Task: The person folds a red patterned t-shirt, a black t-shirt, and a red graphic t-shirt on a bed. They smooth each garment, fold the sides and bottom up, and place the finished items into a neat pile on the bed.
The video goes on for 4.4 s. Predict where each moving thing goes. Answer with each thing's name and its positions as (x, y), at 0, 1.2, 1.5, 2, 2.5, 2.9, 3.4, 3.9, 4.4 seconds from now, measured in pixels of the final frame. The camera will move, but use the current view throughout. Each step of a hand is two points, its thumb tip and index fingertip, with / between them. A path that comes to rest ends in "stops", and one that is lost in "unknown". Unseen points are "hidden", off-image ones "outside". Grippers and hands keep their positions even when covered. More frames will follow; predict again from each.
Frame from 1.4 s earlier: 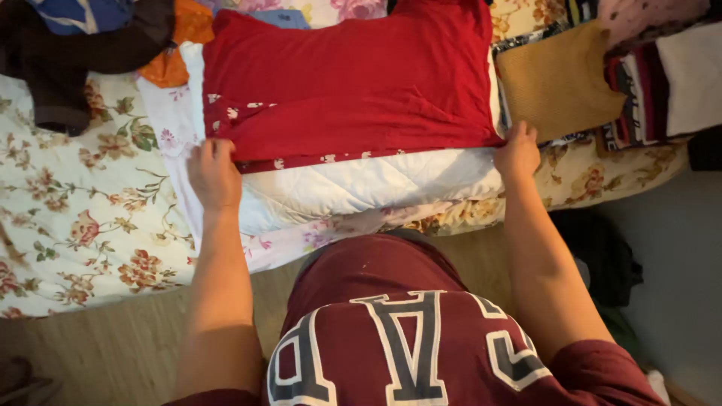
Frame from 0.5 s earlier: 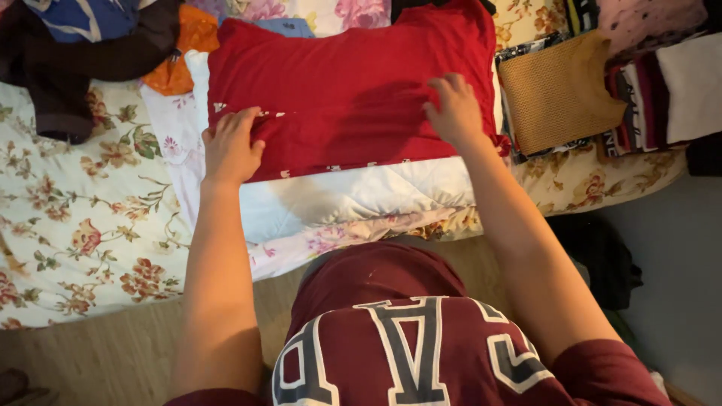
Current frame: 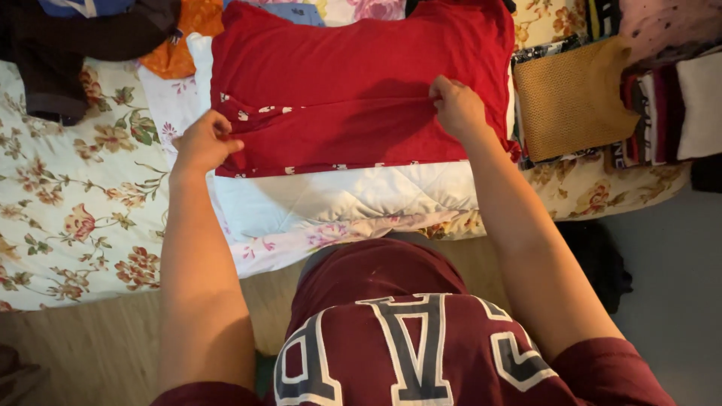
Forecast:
red patterned t-shirt: (361, 96) (356, 117) (357, 111) (354, 100) (361, 101) (360, 115) (357, 115) (341, 114) (328, 113)
left hand: (240, 146)/(228, 132) (236, 157)/(212, 133) (239, 154)/(212, 174) (230, 160)/(220, 173) (222, 160)/(206, 161) (220, 193)/(208, 195) (236, 177)/(190, 165) (369, 103)/(363, 73) (371, 78)/(361, 52)
right hand: (436, 104)/(435, 96) (446, 149)/(449, 147) (492, 145)/(518, 153) (510, 146)/(490, 169) (509, 148)/(524, 151) (510, 177)/(527, 182) (493, 168)/(525, 177) (514, 85)/(514, 86) (483, 44)/(491, 48)

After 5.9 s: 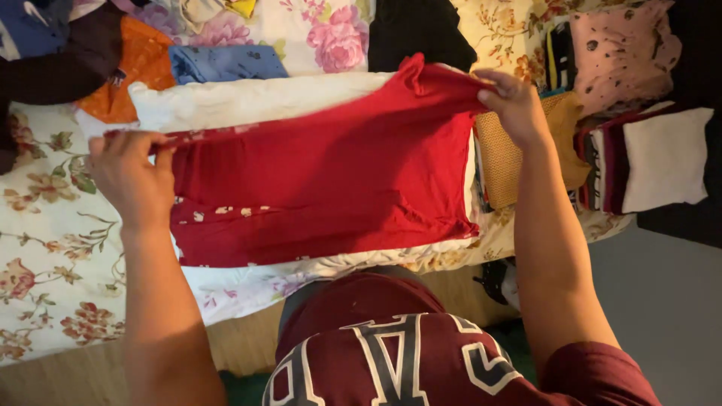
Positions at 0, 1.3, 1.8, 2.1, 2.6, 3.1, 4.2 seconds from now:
red patterned t-shirt: (327, 186) (316, 193) (303, 184) (301, 170) (309, 166) (317, 185) (326, 192)
left hand: (168, 150)/(165, 142) (185, 188)/(188, 179) (423, 94)/(424, 84) (444, 83)/(444, 87) (444, 28)/(439, 32) (285, 103)/(276, 89) (351, 175)/(349, 161)
right hand: (483, 97)/(477, 74) (450, 167)/(446, 152) (430, 142)/(437, 136) (428, 137)/(434, 132) (431, 144)/(438, 140) (469, 120)/(476, 130) (441, 162)/(453, 153)

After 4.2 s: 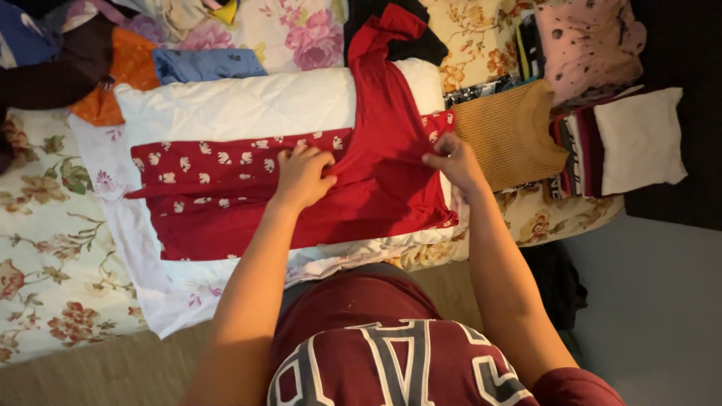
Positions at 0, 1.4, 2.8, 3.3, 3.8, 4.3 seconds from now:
red patterned t-shirt: (310, 197) (307, 180) (301, 184) (316, 179) (319, 170) (330, 174)
left hand: (334, 180)/(331, 165) (328, 248)/(304, 243) (194, 193)/(188, 190) (201, 209)/(189, 198) (380, 258)/(370, 236) (245, 238)/(246, 217)
right hand: (425, 162)/(436, 152) (421, 174)/(391, 165) (386, 218)/(371, 201) (390, 214)/(384, 204) (388, 208)/(383, 198) (390, 183)/(386, 171)

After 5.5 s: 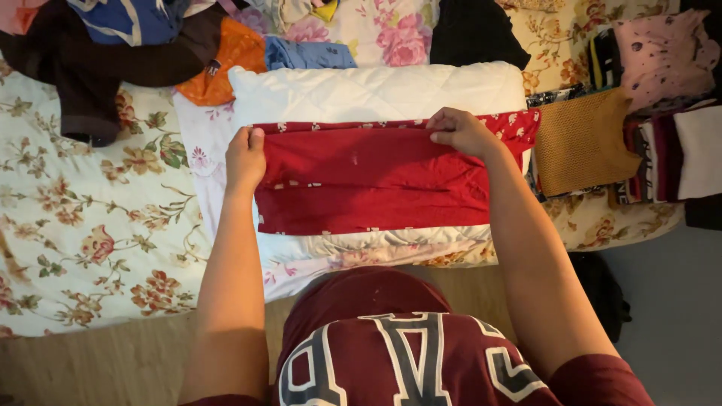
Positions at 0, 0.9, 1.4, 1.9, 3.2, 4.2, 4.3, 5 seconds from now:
red patterned t-shirt: (384, 175) (376, 183) (375, 180) (388, 175) (432, 175) (444, 154) (444, 153) (440, 150)
left hand: (259, 128)/(263, 135) (277, 151)/(244, 140) (275, 152)/(239, 144) (278, 162)/(255, 161) (358, 175)/(351, 154) (414, 136)/(401, 127) (405, 133)/(396, 126) (412, 109)/(416, 101)
right hand: (430, 141)/(427, 126) (489, 151)/(475, 130) (511, 129)/(506, 116) (403, 176)/(410, 148) (397, 190)/(408, 154) (411, 188)/(420, 147) (410, 186)/(419, 145) (420, 173)/(444, 138)

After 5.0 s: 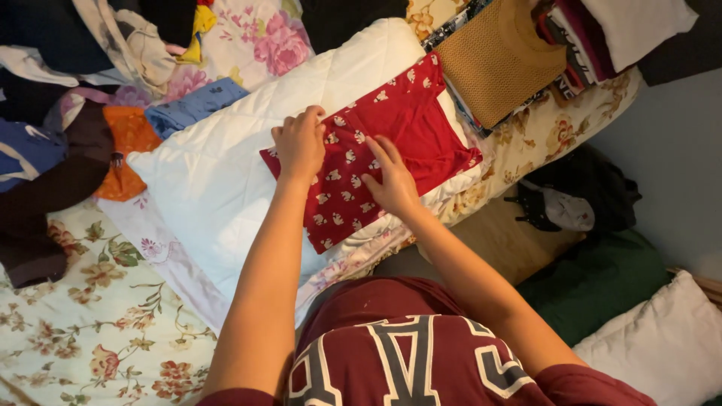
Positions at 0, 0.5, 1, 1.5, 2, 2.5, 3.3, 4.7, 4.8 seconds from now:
red patterned t-shirt: (370, 149) (376, 143) (365, 155) (302, 208) (333, 193) (328, 191) (296, 154) (484, 89) (520, 75)
left hand: (323, 126)/(322, 116) (292, 170)/(275, 178) (288, 188)/(284, 187) (258, 226)/(246, 211) (300, 221)/(282, 205) (307, 202)/(280, 205) (323, 201)/(330, 178) (449, 66)/(454, 46) (474, 46)/(492, 28)
right hand: (363, 180)/(366, 137) (345, 195)/(342, 162) (333, 188)/(331, 156) (331, 158)/(303, 167) (350, 157)/(348, 154) (370, 176)/(381, 148) (389, 103)/(332, 122) (535, 116)/(569, 89) (564, 114)/(607, 76)

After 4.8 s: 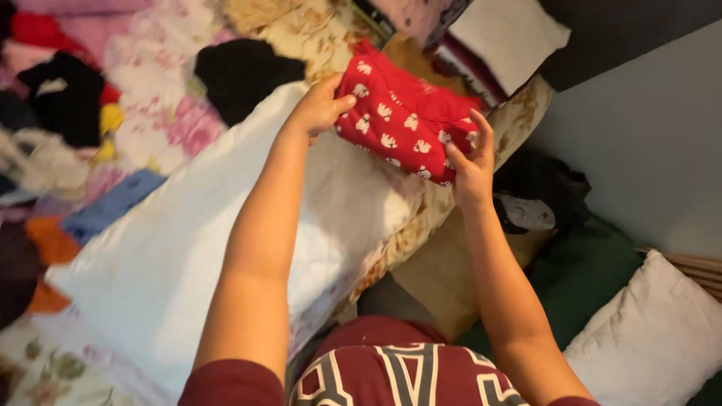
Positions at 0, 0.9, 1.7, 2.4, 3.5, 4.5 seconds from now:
red patterned t-shirt: (404, 118) (415, 105) (425, 94) stops
black t-shirt: outside outside outside outside outside (141, 252)
left hand: (349, 104)/(361, 84) (367, 92)/(353, 66) (222, 227)/(203, 210) (68, 244)/(62, 244) (41, 190)/(49, 194) (184, 347)/(176, 355)
right hand: (446, 153)/(471, 114) (428, 154)/(454, 131) (257, 223)/(250, 180) (184, 264)/(186, 205) (163, 244)/(166, 189) (234, 177)/(232, 164)

